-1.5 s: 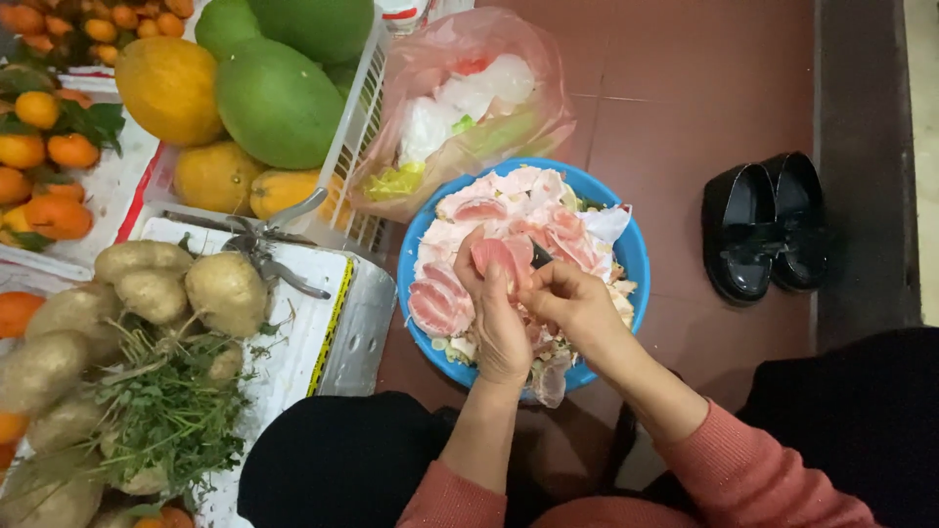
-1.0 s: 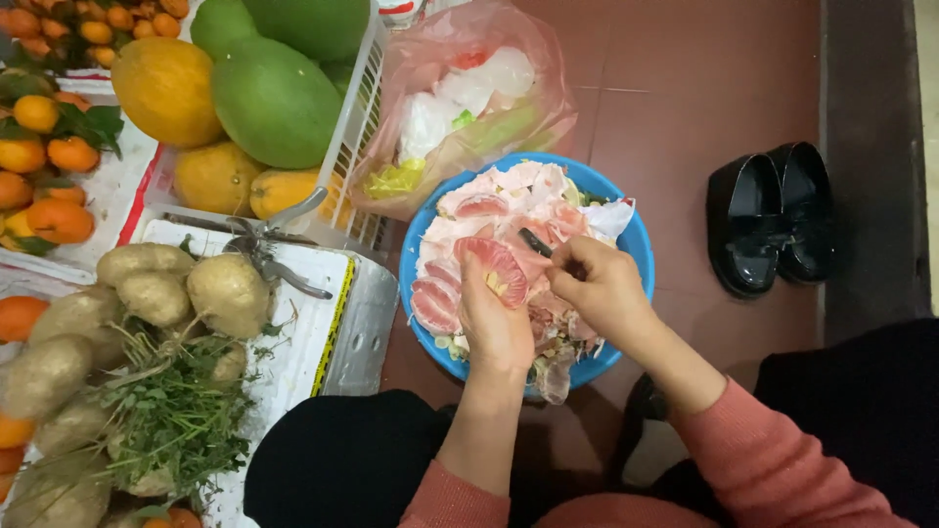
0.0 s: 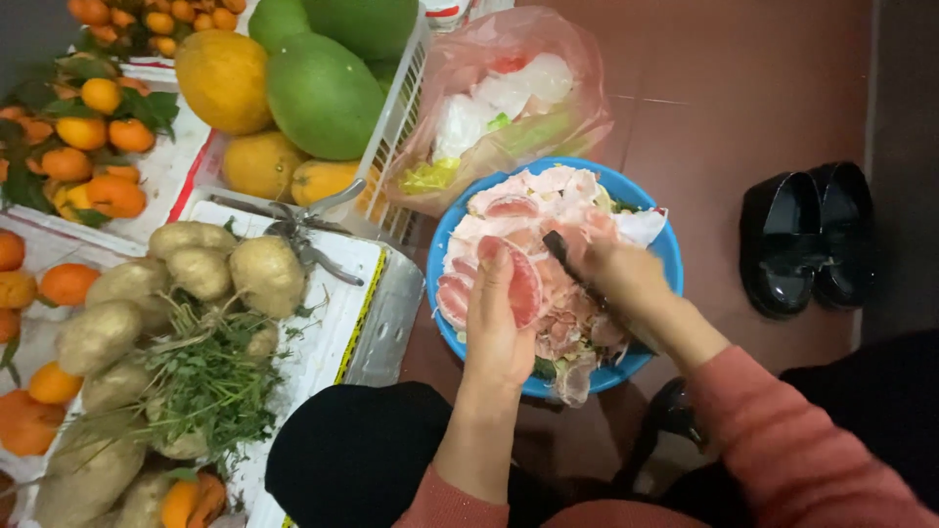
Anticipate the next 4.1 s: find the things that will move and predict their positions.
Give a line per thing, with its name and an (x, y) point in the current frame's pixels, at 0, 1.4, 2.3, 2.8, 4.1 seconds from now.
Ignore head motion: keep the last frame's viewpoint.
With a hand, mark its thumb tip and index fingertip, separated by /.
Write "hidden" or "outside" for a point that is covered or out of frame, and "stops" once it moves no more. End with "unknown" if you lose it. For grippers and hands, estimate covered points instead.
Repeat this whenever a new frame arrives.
peeled pink pomelo segment: (519, 283) (515, 255) (521, 247) (533, 261) (533, 255)
left hand: (496, 243)/(513, 262) (521, 260)/(493, 223) (536, 251)/(509, 227) (515, 248)/(518, 222) (529, 247)/(534, 227)
right hand: (593, 259)/(600, 253) (567, 241)/(554, 235) (558, 226)/(551, 222) (567, 238)/(560, 237) (557, 253)/(547, 248)

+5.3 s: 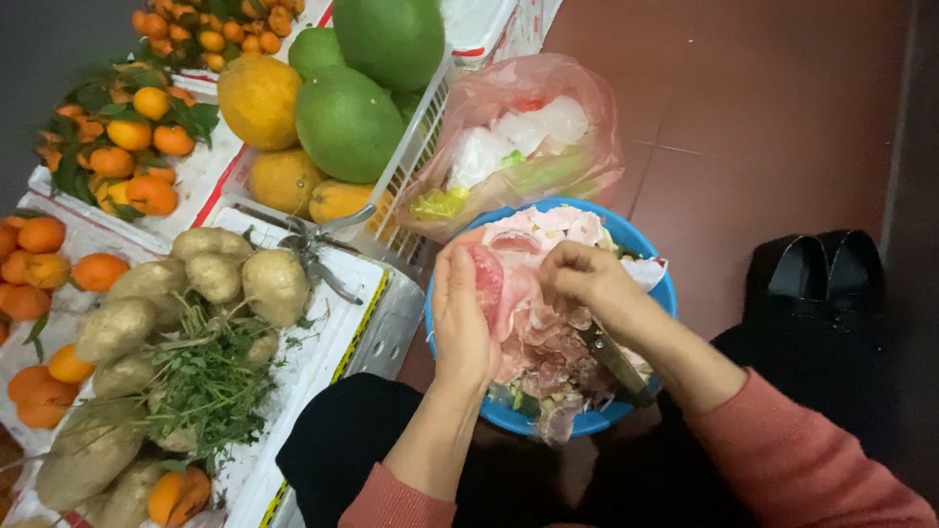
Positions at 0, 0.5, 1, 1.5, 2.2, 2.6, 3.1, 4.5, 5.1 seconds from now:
peeled pink pomelo segment: (487, 285) (479, 278) (500, 290) (513, 301) (493, 296) (524, 278) (530, 280) (541, 289) (534, 275)
left hand: (455, 248)/(478, 227) (471, 250)/(458, 229) (494, 250)/(493, 232) (513, 263)/(521, 242) (456, 252)/(500, 234) (495, 260)/(503, 237) (521, 273)/(512, 251) (534, 279)/(530, 259) (549, 290)/(522, 263)
right hand: (546, 281)/(541, 288) (488, 320)/(499, 319) (552, 269)/(555, 267) (580, 284)/(568, 210) (554, 286)/(554, 268) (530, 292)/(536, 263) (545, 275)/(545, 272) (557, 278)/(555, 268) (554, 281)/(557, 273)

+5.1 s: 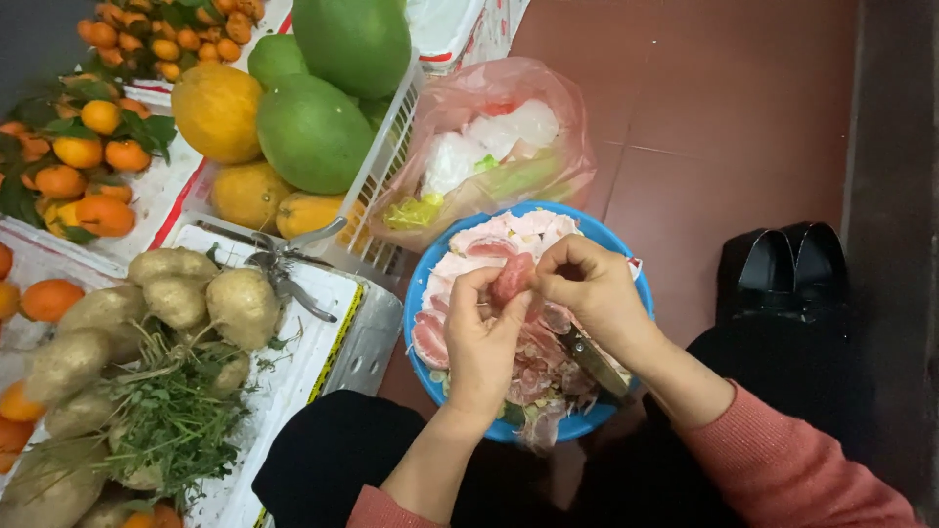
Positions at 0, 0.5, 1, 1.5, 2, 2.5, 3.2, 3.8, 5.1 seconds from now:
left hand: (530, 296)/(501, 270) (537, 304)/(510, 279) (518, 292)/(498, 267) (509, 291)/(501, 267) (518, 294)/(493, 270) (519, 290)/(490, 270) (524, 303)/(497, 254) (512, 294)/(494, 258) (527, 308)/(503, 257)
right hand: (534, 287)/(536, 279) (539, 287)/(542, 284) (534, 287)/(528, 280) (540, 282)/(535, 277) (525, 300)/(523, 283) (533, 301)/(529, 290) (535, 291)/(530, 287) (538, 291)/(535, 284) (561, 300)/(544, 280)

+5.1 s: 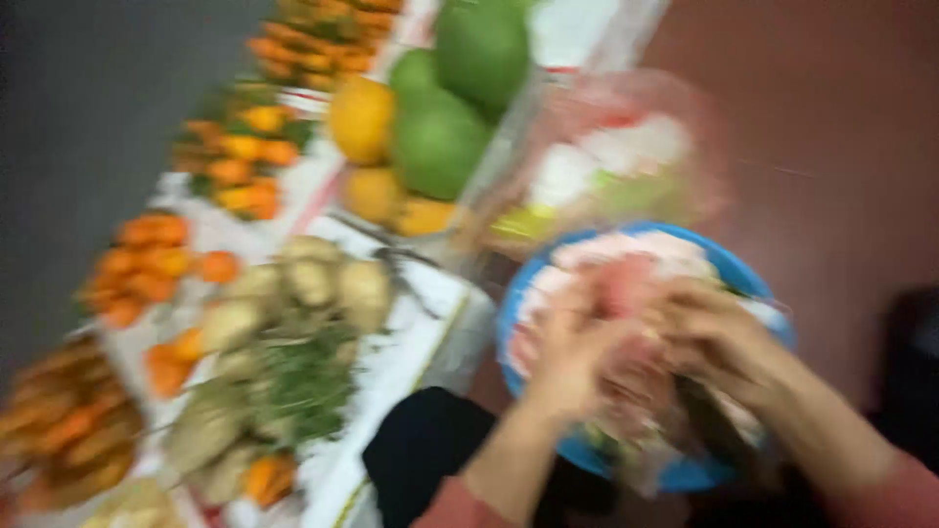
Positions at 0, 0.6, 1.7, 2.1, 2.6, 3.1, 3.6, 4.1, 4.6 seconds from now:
peeled pink pomelo segment: (627, 290) (633, 303) (588, 287) (613, 305) (582, 322) (574, 337) (570, 362) (565, 363) (559, 341)
knife with dark blade and wooden handle: (704, 411) (704, 411) (704, 411) (704, 411) (704, 411) (687, 383) (666, 371) (687, 387) (688, 380)
left hand: (635, 327)/(613, 270) (630, 334)/(619, 274) (591, 303)/(575, 255) (598, 310)/(607, 260) (554, 281)/(591, 263) (520, 277)/(580, 294) (516, 299)/(580, 332) (512, 301)/(575, 336) (509, 281)/(560, 314)
right hand: (669, 324)/(652, 299) (664, 334)/(652, 301) (659, 311)/(640, 305) (657, 305)/(660, 291) (669, 355)/(666, 323) (701, 424)/(688, 356) (669, 374)/(674, 355) (703, 420)/(701, 352) (699, 384)/(708, 350)

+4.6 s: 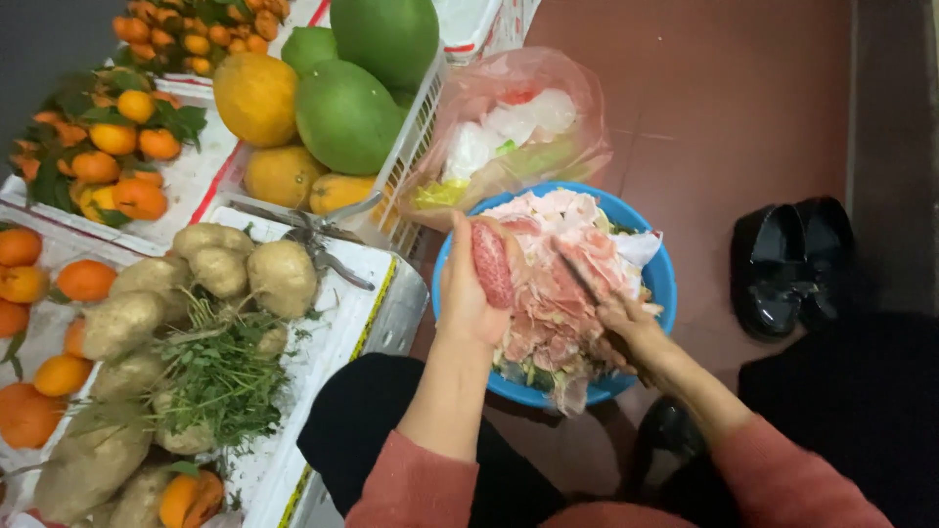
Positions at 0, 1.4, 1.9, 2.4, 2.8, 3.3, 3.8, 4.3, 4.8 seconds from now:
peeled pink pomelo segment: (490, 264) hidden (542, 324) (549, 306) (510, 284) (505, 267) (539, 271) (620, 276) outside
knife with dark blade and wooden handle: (599, 305) (561, 318) (551, 302) (605, 294) (638, 333) (592, 319) (601, 300) stops
left hand: (440, 216)/(488, 241) (490, 234)/(531, 263) (534, 256)/(560, 272) (538, 255)/(559, 275) (485, 233)/(522, 270) (481, 225)/(497, 242) (523, 247)/(527, 238) (493, 232)/(504, 221) (657, 268)/(653, 278)
right hand: (607, 303)/(611, 280) (584, 369)/(597, 299) (575, 353)/(568, 284) (631, 320)/(593, 272) (621, 297)/(620, 259) (596, 287)/(607, 291) (585, 275)/(589, 247) (651, 287)/(640, 257) outside

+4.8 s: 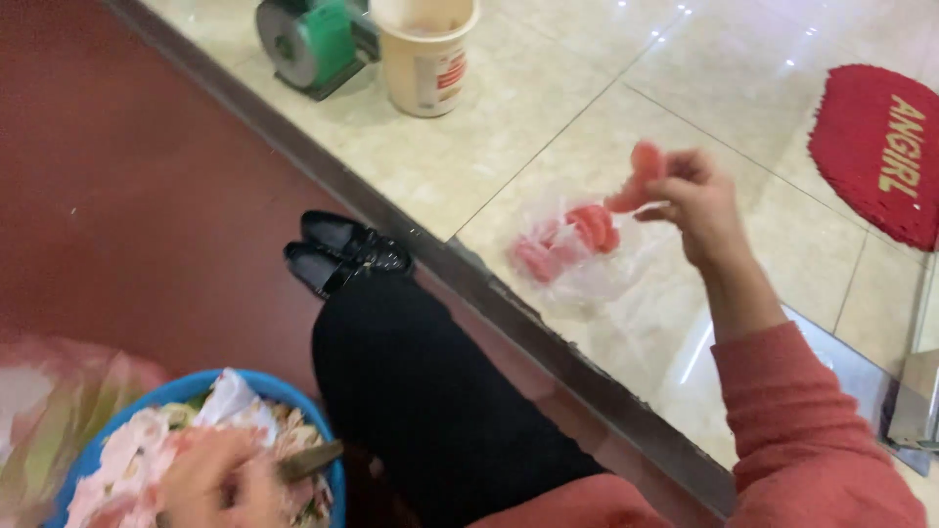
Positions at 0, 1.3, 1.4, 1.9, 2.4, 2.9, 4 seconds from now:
knife with dark blade and wooden handle: (286, 469) (286, 469) (286, 469) (286, 469) (275, 415) (272, 458) outside
left hand: (240, 440)/(242, 455) (547, 238)/(550, 225) (505, 238)/(508, 219) outside outside outside outside
right hand: (651, 187)/(653, 165) (547, 233)/(561, 234) (551, 227)/(565, 233) (512, 197)/(507, 175) (293, 421)/(250, 395) (304, 462)/(247, 444) outside

